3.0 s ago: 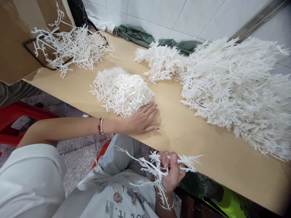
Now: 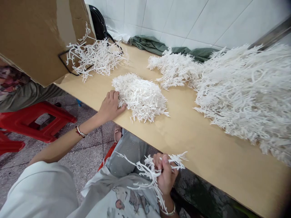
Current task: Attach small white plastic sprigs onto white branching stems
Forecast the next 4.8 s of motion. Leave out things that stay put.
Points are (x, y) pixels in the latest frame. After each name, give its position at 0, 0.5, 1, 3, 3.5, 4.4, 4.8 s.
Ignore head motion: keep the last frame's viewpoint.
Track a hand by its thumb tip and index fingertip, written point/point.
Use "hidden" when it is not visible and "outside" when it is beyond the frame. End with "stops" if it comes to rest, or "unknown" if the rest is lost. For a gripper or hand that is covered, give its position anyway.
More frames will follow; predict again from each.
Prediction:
white branching plastic stem: (153, 173) (157, 178) (159, 180) (158, 170) (155, 163) (167, 144) (160, 136)
left hand: (126, 105)/(119, 94) (120, 100)/(117, 98) (129, 75)/(128, 77) (130, 65)/(134, 74) (138, 68)/(140, 73) (124, 57)/(131, 57) (151, 107)/(153, 113)
right hand: (163, 155)/(161, 172) (168, 159)/(164, 176) (170, 159)/(166, 177) (167, 154)/(166, 170) (163, 147)/(163, 162) (165, 114)/(168, 134) (153, 106)/(158, 126)

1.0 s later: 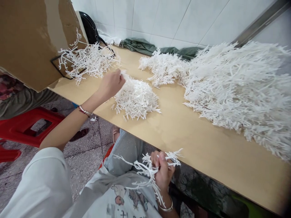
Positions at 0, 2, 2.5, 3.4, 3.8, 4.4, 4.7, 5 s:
white branching plastic stem: (151, 171) (150, 162) (147, 155) (153, 135) (146, 128) (144, 136) (144, 137) (143, 145)
left hand: (120, 76)/(119, 78) (121, 67)/(126, 75) (129, 69)/(132, 74) (112, 60)/(119, 59) (139, 103)/(141, 109) (142, 120)/(135, 124) (135, 109)/(129, 124) (134, 117)/(126, 130)
right hand: (161, 151)/(158, 169) (158, 147)/(158, 162) (154, 140)/(155, 154) (151, 109)/(156, 127) (138, 102)/(145, 121) (137, 122)/(154, 127) (138, 117)/(151, 126) (137, 128)/(149, 135)

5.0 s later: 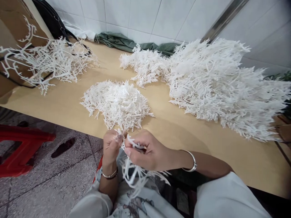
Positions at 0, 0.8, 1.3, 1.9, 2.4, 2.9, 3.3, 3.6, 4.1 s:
white branching plastic stem: (136, 170) (163, 188) (161, 164) (158, 164) (151, 172) (152, 185) (164, 192) (146, 164) (139, 170)
left hand: (121, 135)/(114, 147) (116, 151)/(118, 157) (114, 118)/(115, 121) (113, 115)/(103, 114) (123, 147)/(124, 159) (121, 152)/(117, 164) (95, 137)/(100, 146) (107, 115)/(105, 115) (109, 161)/(124, 157)
right hand: (126, 150)/(141, 157) (140, 170)/(157, 170) (146, 129)/(161, 140) (143, 126)/(159, 139) (125, 157)/(149, 157) (125, 173)/(150, 168) (142, 155)/(159, 160) (131, 125)/(145, 142) (129, 143)/(151, 152)

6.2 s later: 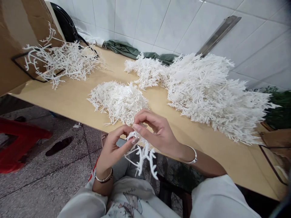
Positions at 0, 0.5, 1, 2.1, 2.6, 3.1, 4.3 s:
white branching plastic stem: (143, 153) (130, 151) (119, 151) (123, 161) (104, 170) (102, 161) (104, 166)
left hand: (134, 140)/(133, 138) (128, 137)/(127, 139) (121, 138)/(118, 134) (122, 134)/(130, 152) unknown
right hand: (135, 126)/(136, 129) (131, 138)/(133, 126) (134, 128)/(135, 133) (128, 139)/(144, 146) (128, 154)/(146, 159) (130, 157)/(146, 161) (133, 152)/(152, 150)

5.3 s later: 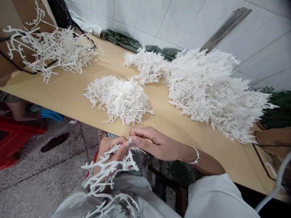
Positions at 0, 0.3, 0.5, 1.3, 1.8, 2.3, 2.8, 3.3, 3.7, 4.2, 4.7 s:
white branching plastic stem: (110, 170) (102, 168) (103, 163) (98, 148) (98, 147) (104, 149) (97, 158) (92, 145) (100, 146) (98, 163) (91, 173)
left hand: (132, 143)/(124, 159) (126, 155)/(116, 162) (126, 154)/(120, 155) (112, 136)/(111, 151) (114, 127)/(120, 137) (124, 134)/(128, 147) (125, 142)/(123, 150) (110, 127)/(110, 142) (121, 126)/(124, 138) (127, 164)/(114, 167) (122, 142)/(121, 158)
right hand: (131, 142)/(141, 147) (134, 158)/(141, 162) (134, 156)/(144, 160) (136, 148)/(145, 154) (141, 105)/(150, 113) (137, 129)/(131, 126) (134, 150)/(144, 154) (134, 120)/(140, 124) (137, 108)/(140, 110) (131, 177)/(149, 177) (134, 115)/(148, 123)

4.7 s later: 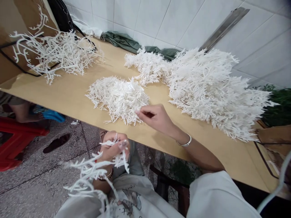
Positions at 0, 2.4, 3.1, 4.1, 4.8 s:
white branching plastic stem: (95, 170) (125, 157) (125, 157) (128, 172) (132, 152)
right hand: (136, 114)/(149, 122) (128, 159)/(132, 159) (127, 152)/(134, 143) (136, 147)/(147, 153) (140, 107)/(149, 114)

